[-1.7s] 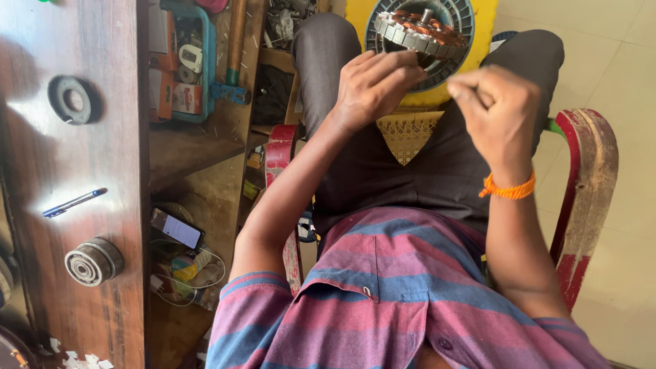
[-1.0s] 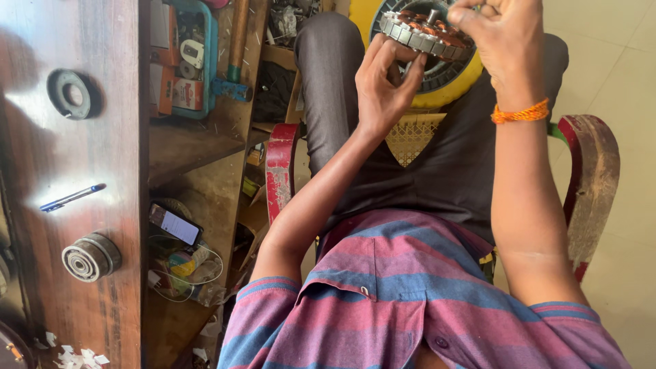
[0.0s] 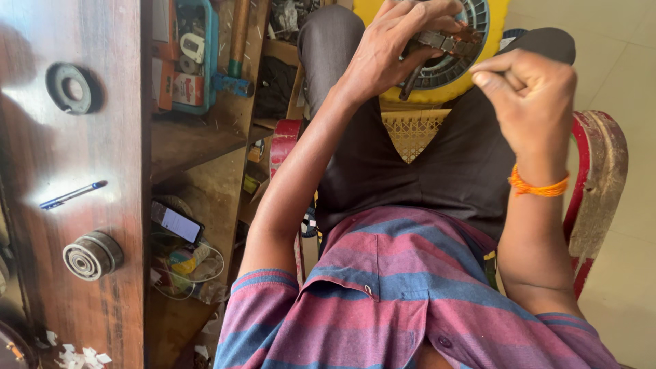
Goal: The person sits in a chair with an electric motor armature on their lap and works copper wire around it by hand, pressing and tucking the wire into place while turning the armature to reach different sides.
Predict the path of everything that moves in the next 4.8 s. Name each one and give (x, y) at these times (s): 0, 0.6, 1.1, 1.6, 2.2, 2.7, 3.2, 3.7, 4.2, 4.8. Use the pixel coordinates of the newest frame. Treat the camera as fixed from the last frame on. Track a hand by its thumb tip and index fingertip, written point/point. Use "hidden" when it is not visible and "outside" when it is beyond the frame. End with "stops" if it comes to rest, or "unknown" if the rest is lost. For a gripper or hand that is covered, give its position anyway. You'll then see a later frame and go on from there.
thin copper wire: (467, 65) (485, 35) (453, 65) (426, 73) (440, 69) (445, 22) (465, 28) (488, 50) (480, 61) (429, 67)
left hand: (439, 52)/(452, 1) (436, 55)/(457, 23) (433, 59)/(452, 30) (430, 64)/(454, 31) (423, 65)/(414, 66) (426, 53)/(415, 57) (429, 57)/outside (430, 56)/(450, 25) (429, 55)/(456, 26) (419, 67)/(448, 25)
right hand: (480, 72)/(479, 68) (503, 38)/(500, 38) (463, 85)/(463, 81) (419, 87)/(422, 80) (456, 70)/(461, 71) (457, 13)/(456, 11) (470, 22)/(472, 22) (505, 50)/(506, 49) (497, 74)/(494, 68) (425, 80)/(426, 77)

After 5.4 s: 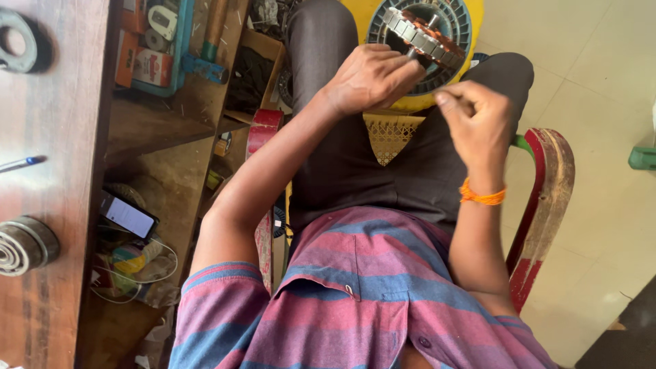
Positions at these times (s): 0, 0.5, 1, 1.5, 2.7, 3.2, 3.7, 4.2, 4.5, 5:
thin copper wire: (430, 87) (437, 28) (453, 42) (461, 69) (457, 66) (426, 72) (427, 88) (450, 22) (460, 15) (473, 43)
left hand: (416, 76)/(409, 72) (421, 52)/(413, 52) (423, 68)/(441, 42) (428, 61)/(446, 35) (425, 65)/(450, 36) (424, 64)/(449, 37) (405, 83)/(422, 74) (420, 59)/(409, 58) (426, 53)/(414, 53) (431, 59)/(460, 9)
right hand: (442, 91)/(443, 92) (447, 22)/(446, 20) (458, 32)/(459, 33) (470, 71)/(476, 76) (466, 79)/(468, 80) (421, 80)/(422, 77) (427, 92)/(433, 94) (456, 12)/(460, 19) outside/(463, 4) (479, 29)/(478, 34)

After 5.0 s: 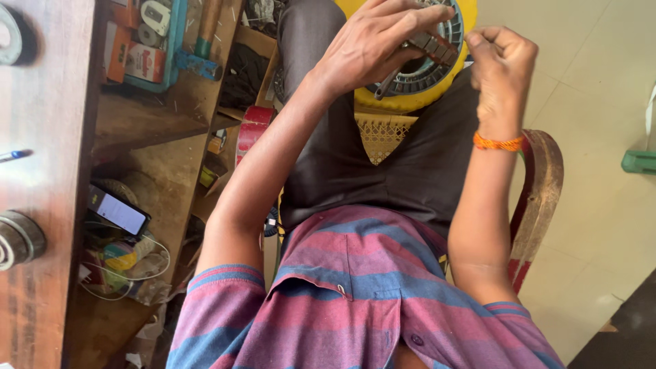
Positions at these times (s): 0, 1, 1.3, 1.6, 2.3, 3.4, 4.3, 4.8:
motor armature with copper windings: (419, 40) (416, 46) (417, 42) (419, 38) (424, 24) (423, 27) (422, 39) (423, 48)
thin copper wire: (461, 42) (415, 84) (414, 84) (409, 80) (407, 82) (453, 18) (465, 41) (470, 42)
left hand: (419, 57)/(446, 7) (417, 61)/(431, 34) (415, 61)/(434, 18) (409, 59)/(437, 3) (396, 80)/(418, 60) (419, 50)/(408, 49) (416, 68)/(446, 25) (414, 80)/(433, 21)
right hand: (467, 28)/(466, 33) (412, 97)/(413, 96) (408, 98)/(411, 98) (404, 100)/(404, 92) (407, 92)/(408, 87) (459, 9)/(465, 9) (476, 40)/(475, 39) (485, 39)/(483, 40)

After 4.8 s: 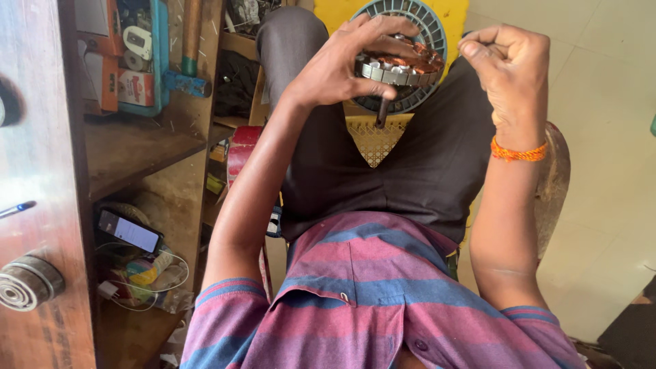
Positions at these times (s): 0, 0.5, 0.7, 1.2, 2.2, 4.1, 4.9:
thin copper wire: (452, 48) (457, 45) (441, 69) (413, 101) (389, 112) hidden (417, 106)
left hand: (392, 99)/(407, 36) (416, 46)/(414, 39) (416, 42)/(411, 36) (408, 63)/(414, 56) unknown
right hand: (467, 43)/(465, 44) (472, 35)/(473, 33) (452, 71)/(456, 74) (413, 114)/(418, 113) (385, 124)/(386, 124) (442, 13)/(460, 28) (424, 119)/(428, 120)

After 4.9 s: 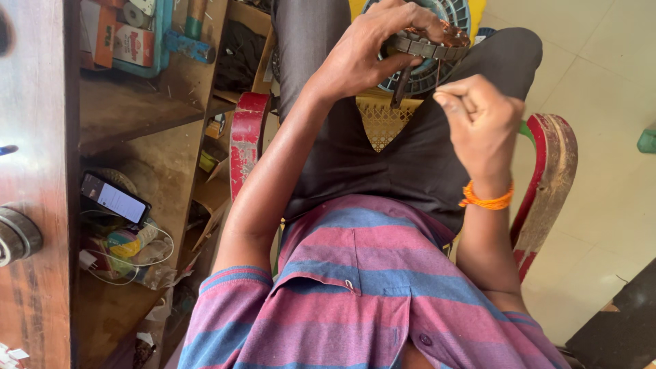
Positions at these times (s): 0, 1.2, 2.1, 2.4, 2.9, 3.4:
motor armature with copper windings: (425, 40) (412, 41) (428, 44) (427, 46) (421, 37) (419, 35)
thin copper wire: (438, 77) (425, 33) (480, 55) (447, 84) (434, 89) (437, 26)
left hand: (415, 65)/(433, 31) (413, 65)/(402, 70) (428, 66)/(456, 23) (431, 71)/(456, 48) (412, 75)/(422, 66) (421, 60)/(409, 64)
right hand: (444, 92)/(448, 94) (441, 31)/(441, 33) (498, 63)/(499, 65) (448, 97)/(452, 96) (441, 94)/(449, 95) (452, 19)/(453, 22)

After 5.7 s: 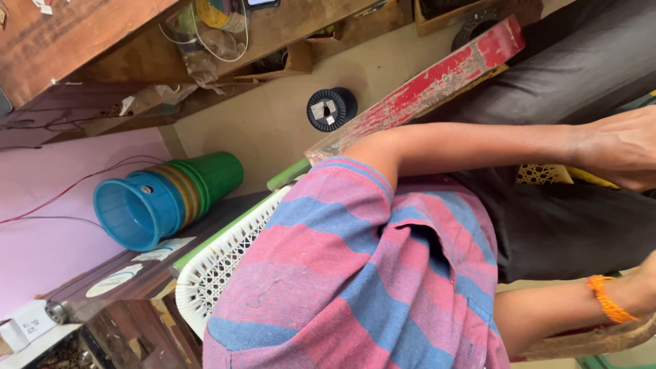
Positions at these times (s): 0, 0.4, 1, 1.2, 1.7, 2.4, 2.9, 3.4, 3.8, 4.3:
left hand: (546, 176)/(539, 177) outside outside outside outside outside outside outside outside outside

